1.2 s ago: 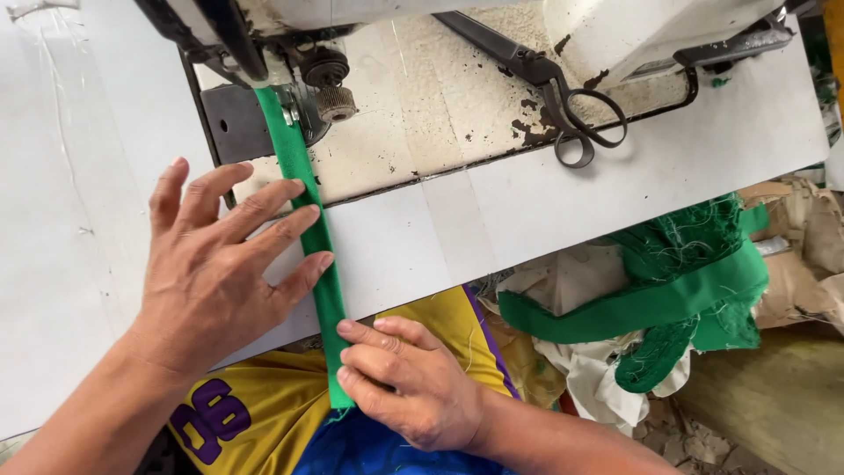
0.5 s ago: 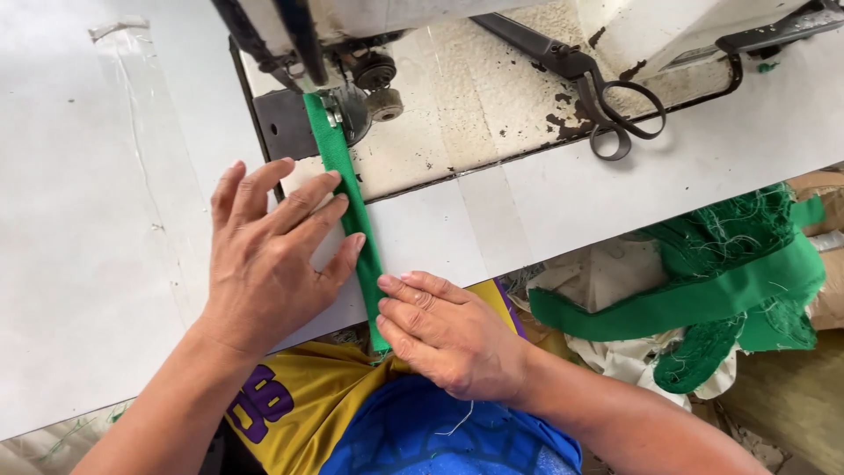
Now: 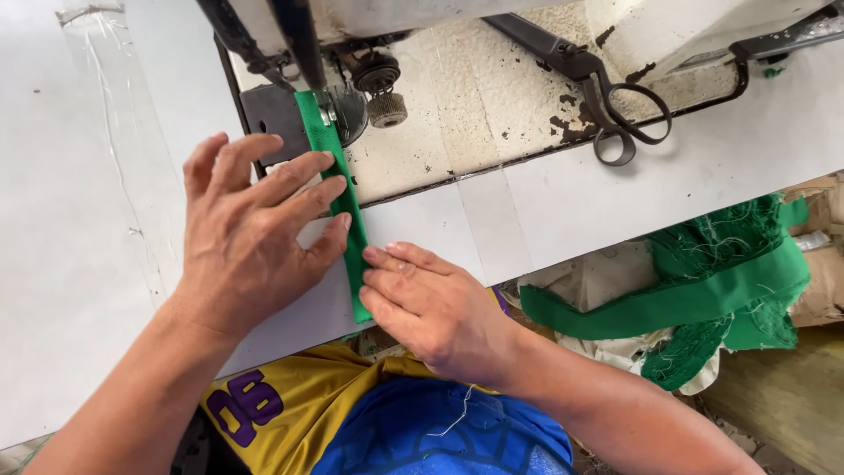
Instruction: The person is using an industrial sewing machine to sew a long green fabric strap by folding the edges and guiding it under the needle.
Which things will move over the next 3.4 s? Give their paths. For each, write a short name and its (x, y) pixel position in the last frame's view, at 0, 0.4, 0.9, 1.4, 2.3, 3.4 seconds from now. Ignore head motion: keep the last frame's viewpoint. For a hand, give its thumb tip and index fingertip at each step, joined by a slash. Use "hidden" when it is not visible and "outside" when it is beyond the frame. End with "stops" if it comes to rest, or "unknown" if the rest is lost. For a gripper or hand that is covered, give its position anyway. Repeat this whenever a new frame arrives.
folded green fabric strap: (343, 198) (337, 174) (335, 169) (327, 142) (313, 135) (304, 108)
left hand: (345, 206)/(339, 184) (330, 162)/(326, 143) (345, 200)/(332, 191) (332, 153)/(321, 135) (330, 207)/(324, 193) (310, 143)/(307, 122)
right hand: (385, 301)/(363, 293) (368, 252)/(356, 244) (364, 242)/(355, 237) (351, 176)/(339, 175) (345, 208)/(339, 181) (626, 79)/(647, 65)

